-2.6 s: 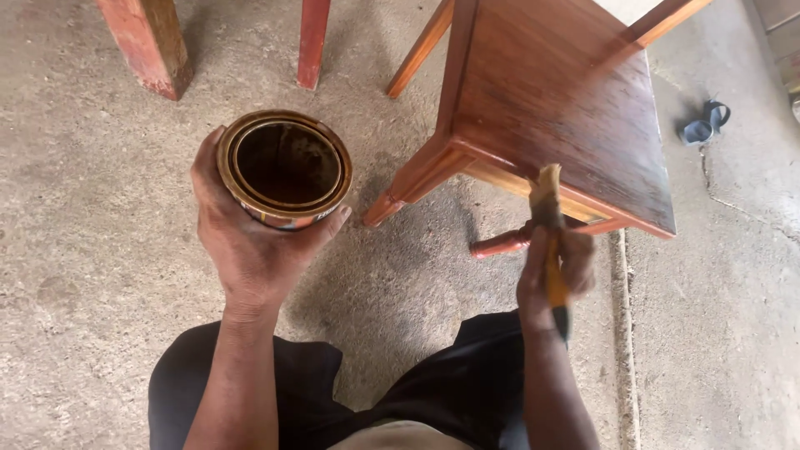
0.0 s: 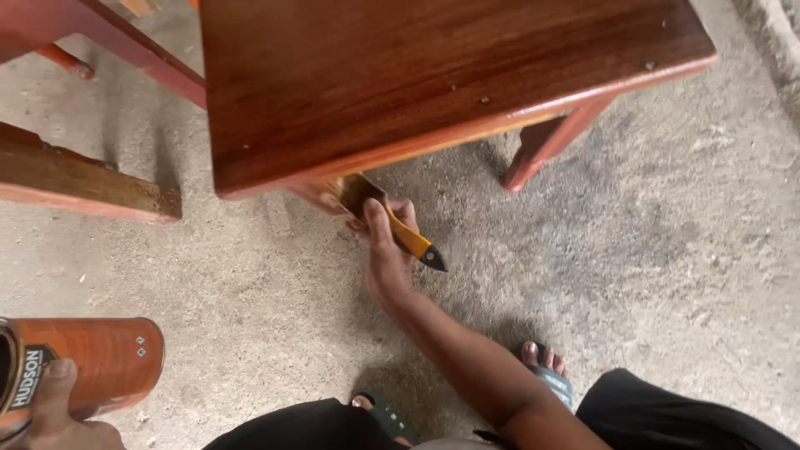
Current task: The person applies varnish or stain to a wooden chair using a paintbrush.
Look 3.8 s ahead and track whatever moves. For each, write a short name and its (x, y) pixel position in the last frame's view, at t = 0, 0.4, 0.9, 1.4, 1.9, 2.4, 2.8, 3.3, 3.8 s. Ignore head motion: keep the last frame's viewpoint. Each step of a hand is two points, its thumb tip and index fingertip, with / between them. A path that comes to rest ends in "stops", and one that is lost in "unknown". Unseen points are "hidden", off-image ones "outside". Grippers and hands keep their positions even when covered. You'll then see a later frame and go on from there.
orange varnish can: hidden (98, 341) (98, 356) (94, 380) (103, 359) (117, 342) (107, 358) (114, 368) (98, 404)
yellow-handled paintbrush: (390, 221) (389, 210) (426, 188) (407, 213) (421, 230) (436, 191) (418, 211) (374, 256) (378, 262)
right hand: (370, 199)/(377, 208) (386, 194)/(374, 199) (410, 189)/(415, 192) (395, 207)/(398, 208) (404, 221)/(411, 219) (420, 190)/(425, 190) (400, 212)/(406, 214) (371, 256)/(362, 242) (362, 252)/(373, 253)

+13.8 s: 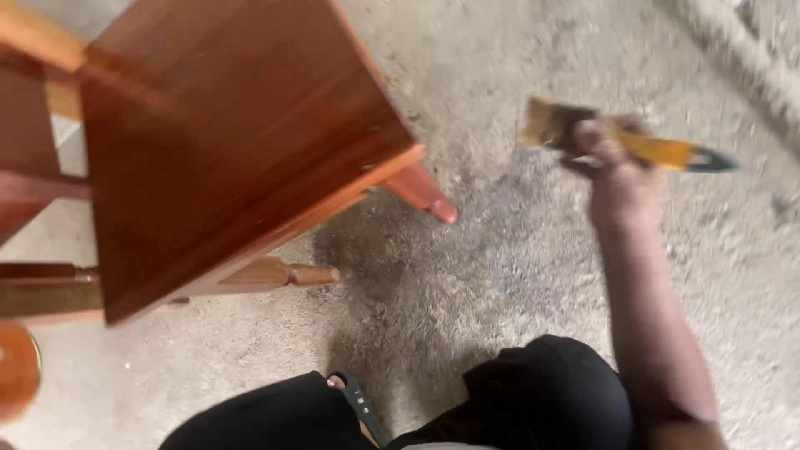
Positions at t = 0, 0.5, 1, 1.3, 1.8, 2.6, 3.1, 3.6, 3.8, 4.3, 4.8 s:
orange varnish can: hidden outside outside outside outside (11, 377) (26, 372) (36, 365) (40, 363) (43, 356) (34, 365)
yellow-handled paintbrush: (619, 140) (179, 346) (420, 35) (19, 231) outside outside outside outside (6, 360) outside outside
right hand: (585, 128)/(595, 125) (196, 311)/(187, 303) (362, 70)/(398, 46) (20, 259)/(50, 229) outside outside outside outside (13, 367)/(2, 352) outside outside

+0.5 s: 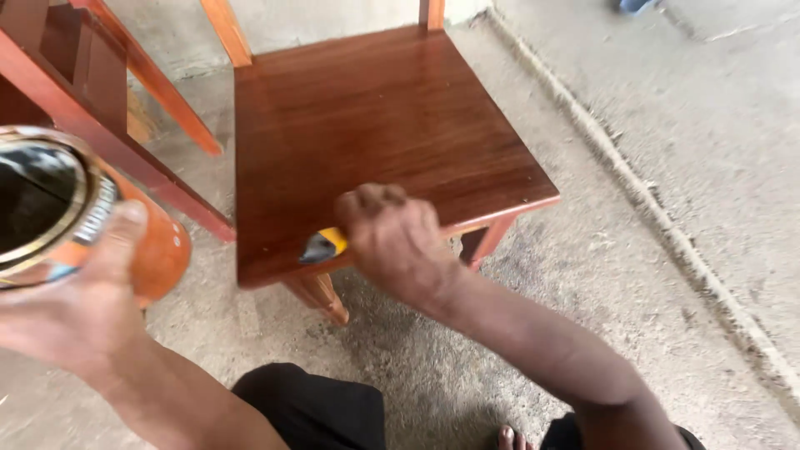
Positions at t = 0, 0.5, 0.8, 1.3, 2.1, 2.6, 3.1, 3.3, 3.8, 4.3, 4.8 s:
orange varnish can: (85, 219) (74, 238) (117, 220) (107, 236) (121, 247) (138, 247) (149, 244) (151, 245) (154, 241) (132, 249) (89, 262)
yellow-handled paintbrush: (344, 235) (573, 88) (283, 114) (109, 203) (115, 203) (116, 214) (125, 220) (131, 228) (126, 214) (116, 211) (187, 155)
left hand: (125, 236)/outside (150, 234)/outside (178, 227)/(46, 212) (169, 248)/(36, 214) (171, 262)/(60, 226) (189, 266)/(77, 222) (197, 266)/(88, 217) (198, 264)/(91, 216) (200, 260)/(97, 215) (182, 266)/(74, 227) (143, 256)/(23, 244)
right hand: (373, 209)/(374, 199) (527, 99)/(547, 95) (257, 135)/(280, 126) (90, 233)/(93, 210) (113, 248)/(117, 212) (117, 236)/(121, 208) (125, 235)/(128, 214) (136, 237)/(134, 219) (127, 224)/(134, 207) (112, 226)/(106, 204) (171, 176)/(174, 167)

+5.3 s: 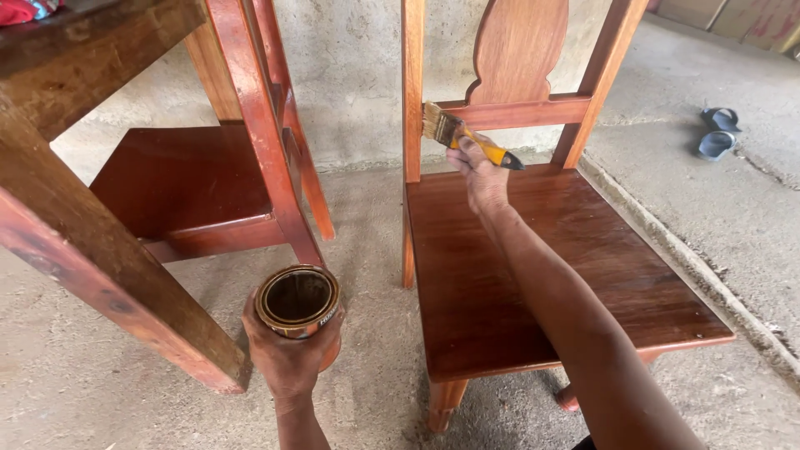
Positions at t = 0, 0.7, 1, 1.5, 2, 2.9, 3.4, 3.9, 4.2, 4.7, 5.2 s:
orange varnish can: (300, 312) (304, 311) (304, 311) (310, 311) (309, 311) (308, 311) (305, 306) (309, 304) (298, 302) (349, 255) (330, 220)
yellow-handled paintbrush: (469, 139) (424, 165) (493, 155) (490, 154) (565, 139) (578, 145) (513, 152) (559, 140) (552, 148) (570, 149) (609, 137)
left hand: (338, 313)/(258, 288) (344, 312)/(266, 284) (342, 313)/(267, 285) (346, 311)/(273, 286) (343, 311)/(268, 288) (340, 311)/(266, 291) (334, 304)/(266, 289) (332, 296)/(265, 292) (313, 303)/(286, 291) (364, 243)/(318, 238) (360, 223)/(300, 209)
right hand: (469, 139)/(468, 134) (425, 168)/(418, 154) (487, 161)/(483, 147) (485, 158)/(484, 142) (561, 141)/(560, 131) (571, 144)/(569, 130) (509, 161)/(503, 146) (550, 145)/(548, 131) (546, 150)/(547, 138) (561, 152)/(561, 141) (595, 140)/(597, 129)

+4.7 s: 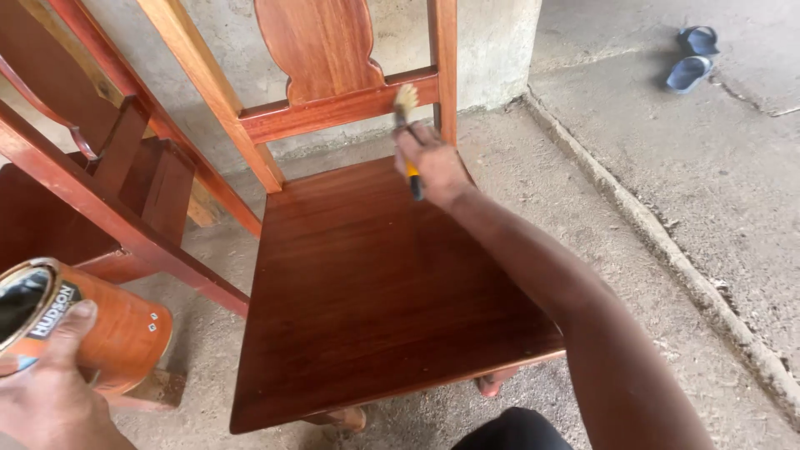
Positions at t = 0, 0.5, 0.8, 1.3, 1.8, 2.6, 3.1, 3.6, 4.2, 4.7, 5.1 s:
orange varnish can: (78, 328) (107, 270) (145, 259) (163, 259) (159, 263) (142, 274) (144, 273) (140, 275) (142, 273) (137, 276) (129, 280)
yellow-handled paintbrush: (409, 141) (436, 128) (322, 162) (399, 135) (336, 136) (344, 137) (336, 80) (337, 6) (306, 132) (276, 55) (283, 60)
left hand: (88, 313)/(33, 315) (154, 265)/(59, 266) (188, 258)/(106, 256) (199, 257)/(137, 250) (193, 260)/(122, 257) (176, 271)/(98, 267) (177, 267)/(102, 267) (174, 270)/(102, 268) (176, 268)/(104, 267) (172, 272)/(98, 268) (166, 277)/(95, 268)
right hand: (401, 145)/(394, 134) (426, 131)/(422, 119) (327, 176)/(306, 150) (394, 138)/(383, 125) (332, 145)/(328, 119) (347, 139)/(334, 126) (334, 74)/(325, 66) (323, 21)/outside (296, 135)/(299, 123) (277, 68)/(286, 41) (263, 77)/(283, 61)

